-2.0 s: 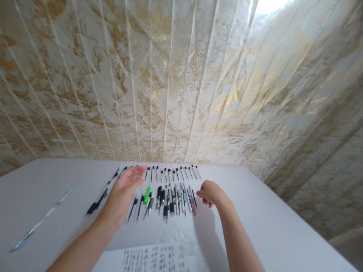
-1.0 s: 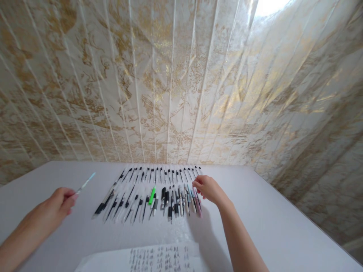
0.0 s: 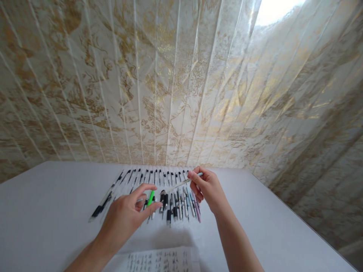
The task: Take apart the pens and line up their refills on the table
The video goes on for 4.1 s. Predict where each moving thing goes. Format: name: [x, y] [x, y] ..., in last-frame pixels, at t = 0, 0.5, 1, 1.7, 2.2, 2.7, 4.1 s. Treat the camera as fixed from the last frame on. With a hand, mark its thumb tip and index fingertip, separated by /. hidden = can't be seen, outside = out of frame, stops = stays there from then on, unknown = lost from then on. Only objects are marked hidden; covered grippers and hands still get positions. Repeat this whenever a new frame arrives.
white and light blue pen: [181, 184] [174, 189] [174, 194] [176, 197] [182, 192] [182, 192] [203, 203]
thin black pen refill: hidden hidden hidden hidden hidden [166, 189] [161, 222]
left hand: [160, 202]/[154, 193] [157, 200]/[154, 202] [157, 202]/[155, 204] [161, 204]/[157, 208] [162, 207]/[160, 212] [162, 200]/[159, 210] [174, 219]/[169, 231]
right hand: [187, 171]/[192, 180] [180, 176]/[182, 181] [188, 180]/[196, 198] [186, 188]/[193, 200] [187, 189]/[189, 188] [186, 179]/[182, 177] [203, 200]/[205, 205]

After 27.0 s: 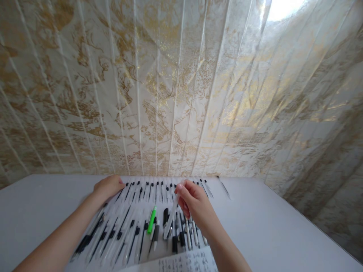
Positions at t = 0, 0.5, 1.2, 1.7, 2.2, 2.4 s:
clear pen barrel: [171, 216] [170, 219] [165, 228] [162, 229] stops
black ink refill with clear end: [120, 193] [117, 193] [135, 171] [151, 175] [151, 176] [154, 179]
left hand: [125, 185]/[121, 190] [124, 186]/[120, 191] [138, 166]/[135, 171] [153, 168]/[151, 174] [153, 168]/[151, 173] [157, 172]/[154, 176]
right hand: [178, 184]/[178, 195] [175, 186]/[176, 198] [158, 213]/[156, 217] [154, 213]/[150, 214] stops

